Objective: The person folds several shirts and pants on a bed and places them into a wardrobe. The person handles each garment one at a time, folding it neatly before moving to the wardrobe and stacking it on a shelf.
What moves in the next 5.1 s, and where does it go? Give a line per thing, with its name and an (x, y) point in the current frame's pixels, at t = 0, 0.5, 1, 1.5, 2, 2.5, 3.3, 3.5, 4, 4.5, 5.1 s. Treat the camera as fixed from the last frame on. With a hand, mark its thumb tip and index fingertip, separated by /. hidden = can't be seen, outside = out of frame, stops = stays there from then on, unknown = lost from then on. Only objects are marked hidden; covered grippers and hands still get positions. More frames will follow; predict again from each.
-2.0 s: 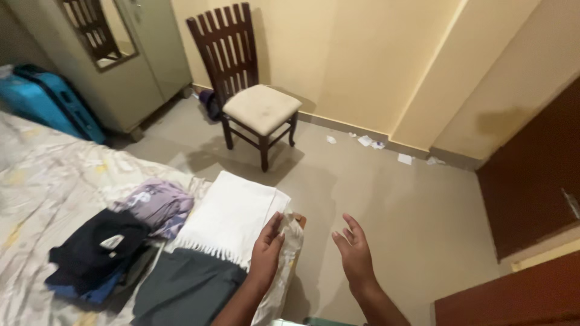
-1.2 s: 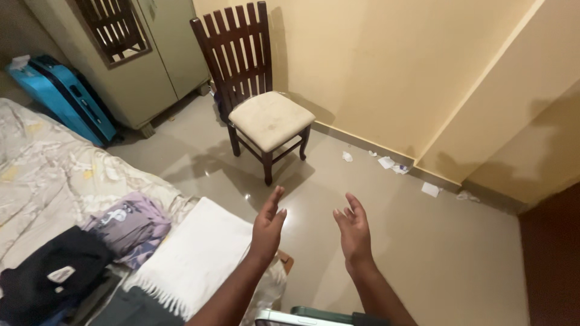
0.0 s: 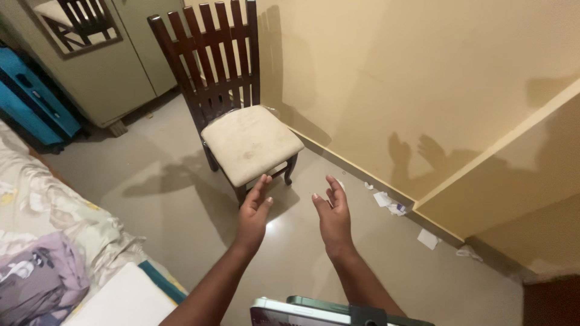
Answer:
mauve T-shirt with goose print: (20, 281) (20, 281) (20, 281) (20, 281) (20, 281) (20, 281) (20, 281) (20, 281) outside outside outside
left hand: (270, 198)/(265, 175) (247, 171)/(238, 151) (200, 142)/(186, 129) (150, 154)/(128, 146) (60, 179)/(34, 175) outside outside outside outside outside outside
right hand: (315, 196)/(328, 177) (286, 155)/(294, 139) (226, 122)/(225, 108) (167, 124)/(159, 115) (73, 147)/(63, 138) outside outside outside outside outside outside

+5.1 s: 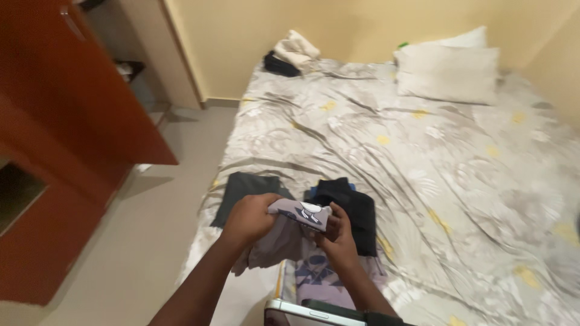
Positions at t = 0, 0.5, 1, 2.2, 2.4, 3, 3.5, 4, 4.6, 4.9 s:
mauve T-shirt with goose print: (288, 232) (240, 237) (162, 250) (10, 285) outside outside (15, 125) (45, 113) (85, 107) (116, 94)
left hand: (274, 209)/(285, 201) (203, 251)/(214, 233) (102, 311)/(111, 274) outside outside outside outside outside outside/(27, 80) (43, 70)/(57, 65)
right hand: (314, 234)/(330, 205) (243, 219)/(214, 233) (148, 231)/(142, 232) outside outside outside outside outside/(1, 89) (37, 78)/(51, 77) (80, 66)/(90, 63)

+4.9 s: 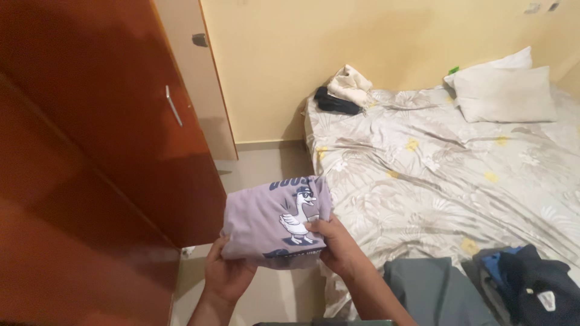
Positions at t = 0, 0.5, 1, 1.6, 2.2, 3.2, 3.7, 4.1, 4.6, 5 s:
mauve T-shirt with goose print: (277, 221) (303, 180) (290, 131) (266, 83) (250, 43) (195, 35) (137, 41) (75, 20) (8, 11) outside
left hand: (227, 234)/(239, 218) (265, 203)/(271, 192) (258, 136)/(266, 135) (243, 91)/(248, 85) (222, 48)/(225, 48) (185, 47)/(179, 47) (134, 55)/(127, 58) (75, 28)/(60, 35) (9, 19)/outside outside
right hand: (308, 224)/(301, 209) (340, 172)/(327, 166) (318, 139)/(310, 136) (290, 94)/(283, 94) (266, 40)/(259, 43) (210, 33)/(206, 39) (153, 33)/(147, 40) (92, 18)/(88, 23) (28, 10)/(19, 13) outside

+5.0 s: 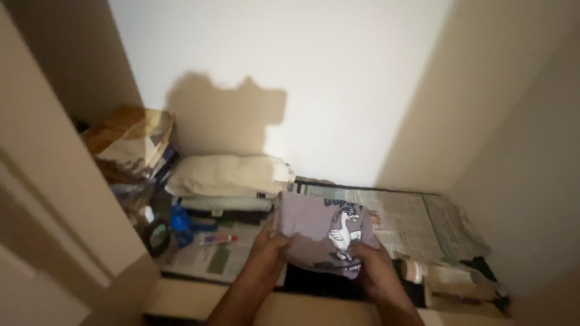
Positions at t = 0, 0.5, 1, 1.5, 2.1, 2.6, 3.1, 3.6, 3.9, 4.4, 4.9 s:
mauve T-shirt with goose print: (324, 232) (300, 165) (261, 123) (235, 125) (230, 126) (238, 120) (238, 120) (238, 120) hidden hidden hidden
left hand: (288, 239)/(284, 214) (275, 169)/(270, 158) (234, 127)/(228, 118) (208, 130)/(202, 121) (201, 124)/(197, 128) (216, 144)/(208, 132) (221, 166)/(210, 152) (187, 236)/(168, 217) outside unknown
right hand: (350, 246)/(346, 229) (319, 173)/(320, 167) (280, 129)/(280, 121) (251, 128)/(252, 123) (250, 134)/(251, 129) (259, 137)/(263, 132) (258, 156)/(264, 148) (243, 208)/(241, 195) (174, 296)/(167, 281) outside outside

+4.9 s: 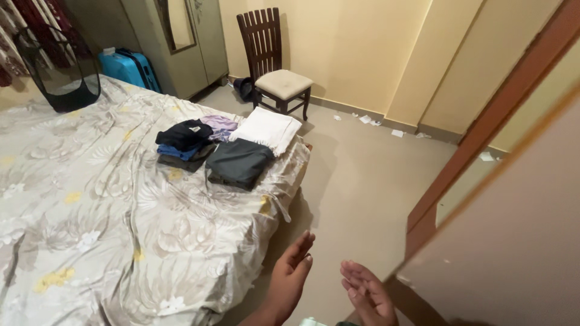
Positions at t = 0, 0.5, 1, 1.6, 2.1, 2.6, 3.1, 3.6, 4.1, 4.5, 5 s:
left hand: (309, 260)/(309, 235) (246, 231)/(248, 208) (216, 223)/(216, 206) (247, 170)/(243, 158) (294, 116)/(292, 102) (329, 84)/(328, 75) (349, 70)/(347, 62) (359, 60)/(357, 52) (359, 52)/(357, 45) (353, 45)/(350, 38) (336, 37)/(328, 32)
right hand: (355, 291)/(353, 266) (302, 245)/(307, 231) (267, 193)/(269, 184) (289, 141)/(291, 135) (317, 120)/(327, 113) (346, 87)/(356, 83) (366, 72)/(375, 67) (374, 63)/(379, 59) (371, 54)/(375, 49) (363, 46)/(366, 41) (338, 39)/(337, 36)

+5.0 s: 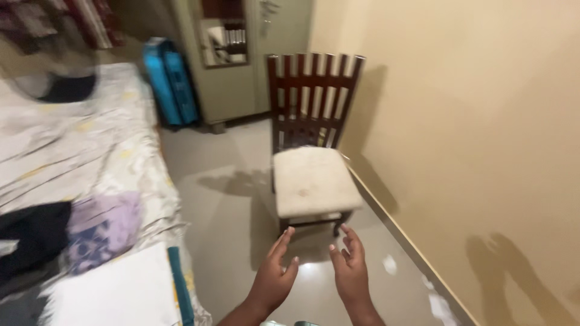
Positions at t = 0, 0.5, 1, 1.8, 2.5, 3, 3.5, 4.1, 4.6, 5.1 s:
lilac T-shirt with blue geometric print: (102, 230) (102, 230) (102, 230) (102, 230) (111, 222) (110, 210) (94, 209) (12, 253) outside outside
left hand: (297, 259)/(292, 225) (268, 205)/(253, 184) (183, 183)/(167, 170) (97, 185)/(86, 191) (88, 216)/(92, 226) (80, 192)/(81, 201) (81, 169)/(67, 185) outside outside outside
right hand: (333, 247)/(345, 228) (285, 187)/(285, 171) (208, 173)/(207, 161) (109, 157)/(120, 163) (106, 190)/(118, 200) (96, 184)/(99, 194) (60, 167)/(59, 175) outside outside outside

